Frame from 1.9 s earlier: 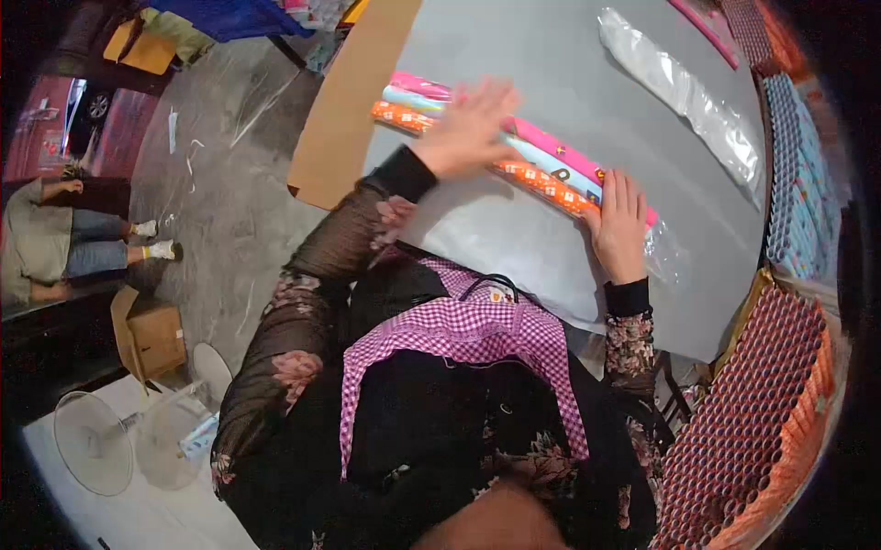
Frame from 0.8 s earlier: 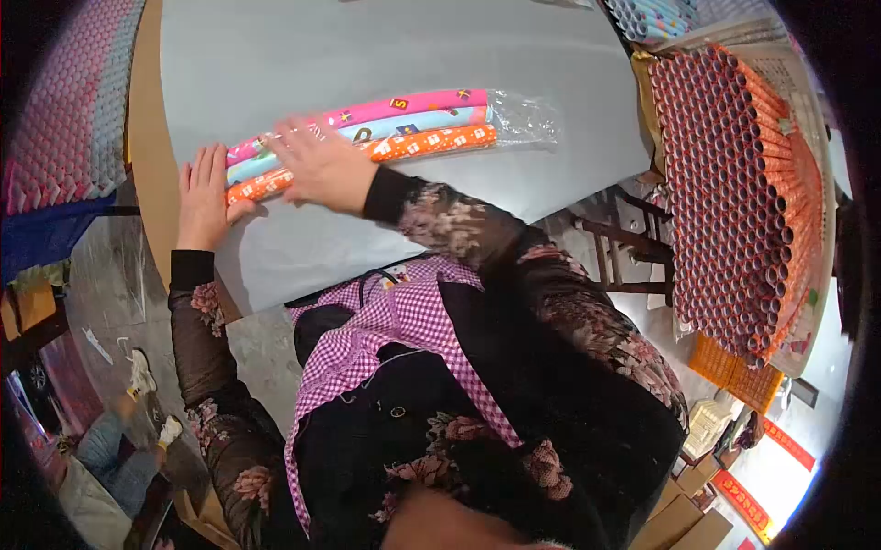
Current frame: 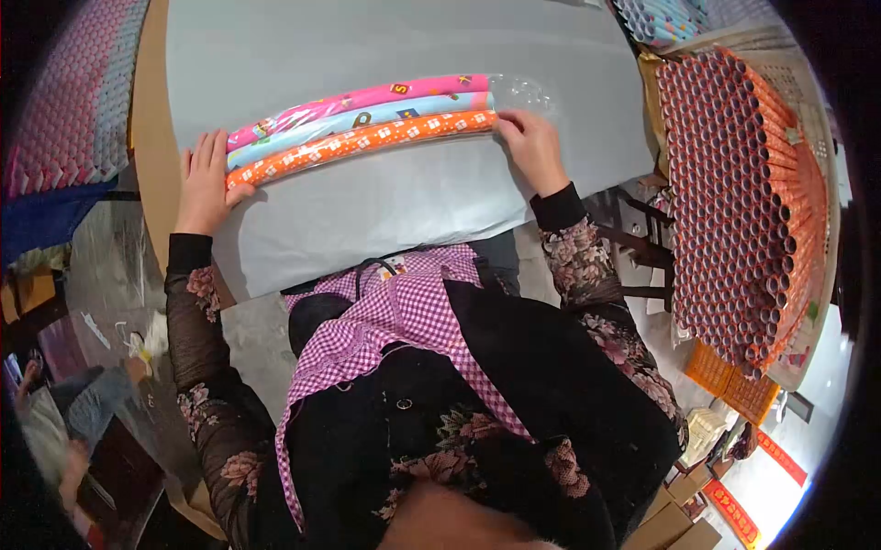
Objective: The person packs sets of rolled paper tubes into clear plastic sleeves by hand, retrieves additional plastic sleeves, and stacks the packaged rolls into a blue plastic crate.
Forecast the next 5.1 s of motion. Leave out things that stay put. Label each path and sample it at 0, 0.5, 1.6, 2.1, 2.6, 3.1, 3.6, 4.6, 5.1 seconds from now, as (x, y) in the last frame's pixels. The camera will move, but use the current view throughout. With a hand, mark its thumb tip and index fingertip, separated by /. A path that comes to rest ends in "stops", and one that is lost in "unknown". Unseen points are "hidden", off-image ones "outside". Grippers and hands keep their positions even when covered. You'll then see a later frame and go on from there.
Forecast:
sleeved pack of three paper rolls: (358, 120) (343, 128) (209, 62) (194, 13) hidden hidden hidden (193, 37) (193, 37)
left hand: (255, 188)/(221, 131) (254, 189)/(220, 136) (217, 118)/(172, 133) (203, 23)/(169, 36) unknown
right hand: (505, 119)/(507, 116) (491, 115)/(499, 132) (443, 126)/(434, 124) (468, 128)/(458, 125) unknown

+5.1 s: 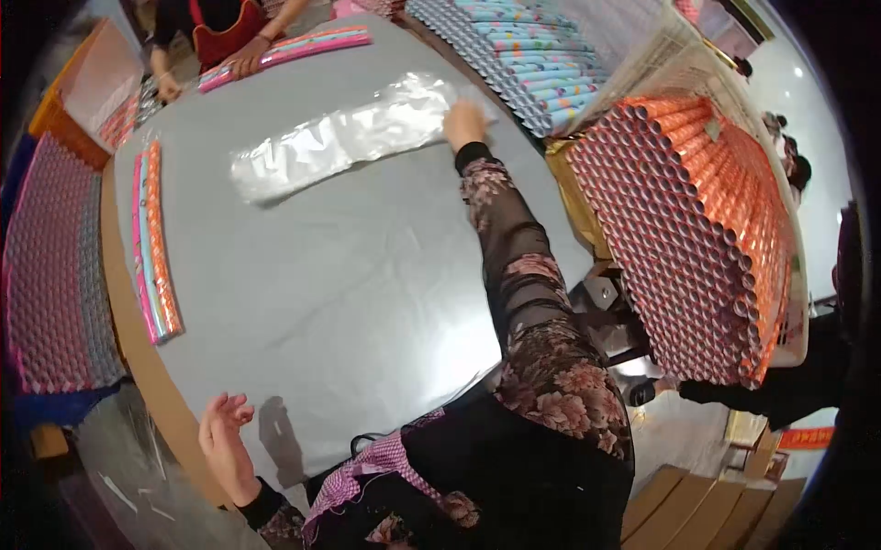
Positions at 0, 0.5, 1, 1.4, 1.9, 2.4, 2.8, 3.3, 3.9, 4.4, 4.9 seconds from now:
clear plastic sleeve: (365, 133) (357, 131) (286, 333) (301, 354) (286, 356) (275, 345) (255, 343) (244, 356) (226, 344) (376, 380) (337, 402)
left hand: (214, 410)/(224, 395) (247, 408)/(258, 388) (280, 392)/(288, 378) (289, 403)/(296, 396) (268, 400)/(276, 393) (255, 404)/(252, 393) (290, 419)/(294, 404) (284, 422)/(284, 419) (280, 408)/(226, 389) (301, 367)/(278, 330) (307, 386)/(307, 365)
right hand: (446, 111)/(454, 110) (392, 139)/(394, 138) (352, 430)/(346, 423) (304, 347)/(298, 336) (317, 372)/(308, 352) (316, 344)/(320, 344) (293, 387)/(310, 379) (295, 416)/(297, 409) (318, 380)/(316, 383) (387, 388)/(385, 394) (337, 392)/(315, 412)

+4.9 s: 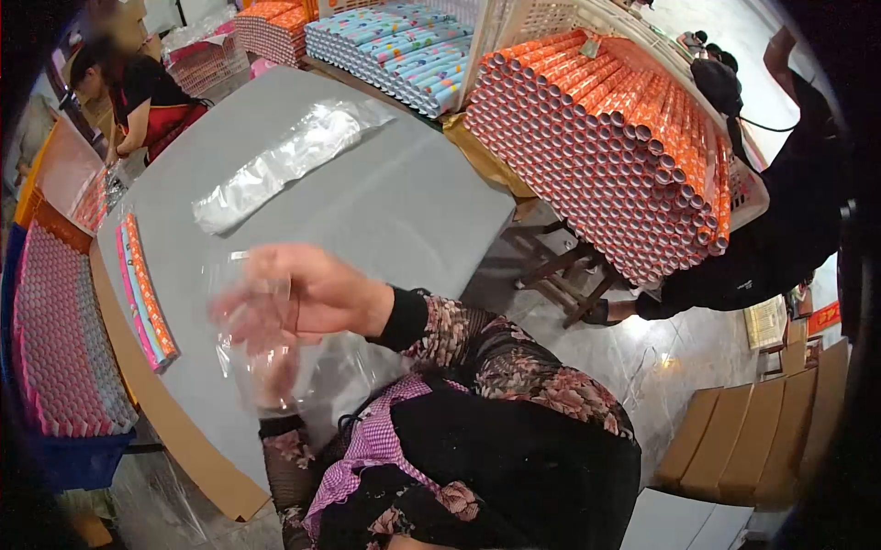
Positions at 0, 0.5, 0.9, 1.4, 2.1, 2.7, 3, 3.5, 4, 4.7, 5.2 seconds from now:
clear plastic sleeve: (296, 344) (235, 318) (263, 315) (243, 337) (248, 304) (258, 299) stops
orange patterned paper roll: hidden hidden hidden hidden hidden hidden (618, 79) (680, 109) (720, 188) (343, 248) (293, 325)
left hand: (278, 349)/(277, 334) (164, 387)/(166, 384) (194, 380)/(194, 383) (162, 406)/(164, 410) (176, 377)/(170, 378) (180, 380)/(173, 368) (184, 388)/(175, 377) (205, 372)/(197, 356) (304, 315)/(294, 287) (316, 264)/(307, 248) (288, 327)/(283, 333)
right hand: (258, 266)/(245, 283) (308, 213)/(301, 222) (320, 239)/(322, 244) (314, 233)/(315, 240) (451, 143)/(453, 138) (611, 115)/(614, 117) (610, 110)/(613, 114) (711, 137)/(717, 130) (726, 219)/(728, 203) (535, 202)/(522, 192) (418, 244)/(407, 218)

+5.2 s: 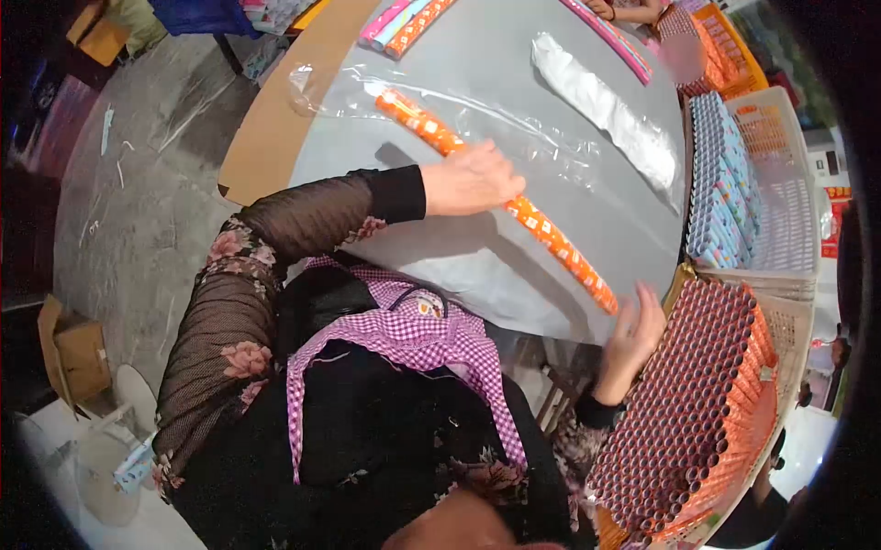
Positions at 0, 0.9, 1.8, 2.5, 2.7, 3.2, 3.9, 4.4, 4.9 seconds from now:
orange patterned paper roll: (507, 197) (475, 188) (474, 189) (484, 184) (483, 184) (517, 194) (509, 209) (501, 218) (498, 226)
left hand: (502, 191)/(495, 188) (454, 191)/(451, 177) (425, 193)/(422, 171) (392, 169)/(403, 145) (390, 168)/(401, 145) (392, 164)/(405, 145) (384, 159)/(397, 143) stops
right hand: (622, 302)/(643, 285) (520, 228)/(530, 212) (507, 217)/(508, 188) (525, 213)/(528, 189) (525, 210)/(529, 188) (613, 220)/(624, 202) (716, 237)/(720, 233) (723, 191)/(728, 184) (718, 186)/(723, 176)

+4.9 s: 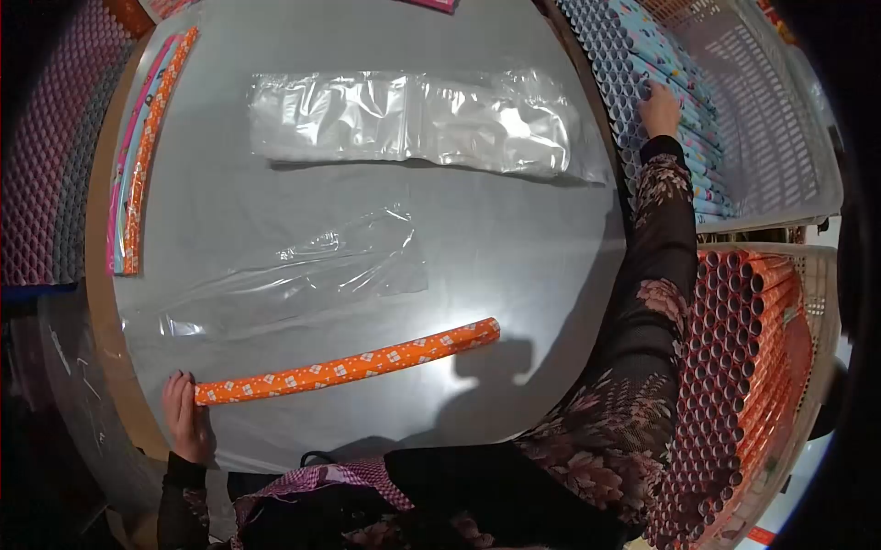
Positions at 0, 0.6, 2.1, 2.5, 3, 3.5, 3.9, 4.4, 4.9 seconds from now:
orange patterned paper roll: (351, 367) (351, 363) (292, 424) (285, 437) (275, 433) (283, 438) (283, 439) (277, 442) (286, 433)
light blue patterned paper roll: hidden (672, 116) (312, 395) (284, 418) (302, 393) (273, 419) (273, 421) (265, 426) (276, 417)
left hand: (196, 403)/(189, 381) (196, 402)/(188, 379) (211, 422)/(205, 406) (215, 423)/(208, 408) (219, 422)/(212, 411) (216, 423)/(209, 411) (219, 420)/(205, 402) (172, 403)/(162, 374) (200, 413)/(188, 396)
right hand: (645, 99)/(647, 80) (641, 128)/(641, 111) (219, 379)/(221, 376) (221, 400)/(209, 391) (235, 384)/(239, 357) (212, 395)/(213, 384) (237, 428)/(205, 391) stops

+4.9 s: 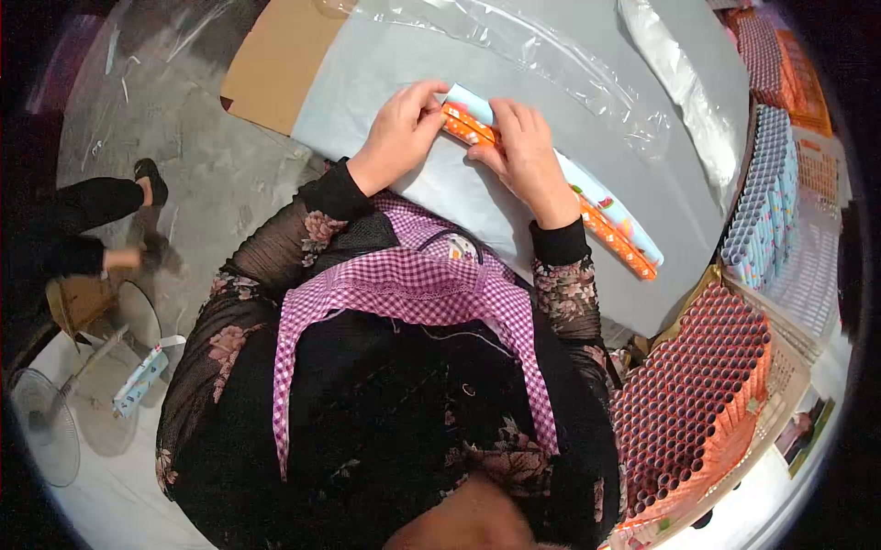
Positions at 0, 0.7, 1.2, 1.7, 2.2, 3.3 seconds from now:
orange patterned paper roll: (557, 186) (565, 192) (584, 209) (553, 192) (548, 187) (534, 174)
light blue patterned paper roll: (564, 168) (575, 174) (597, 193) (567, 173) (562, 169) (550, 160)
left hand: (439, 116)/(443, 92) (467, 121)/(472, 79) (481, 143)/(501, 108) (480, 153)/(496, 109) (479, 154)/(489, 109) (486, 159)/(493, 110)
right hand: (474, 151)/(493, 102) (482, 147)/(496, 105) (495, 161)/(514, 120) (522, 113)/(519, 73) unknown

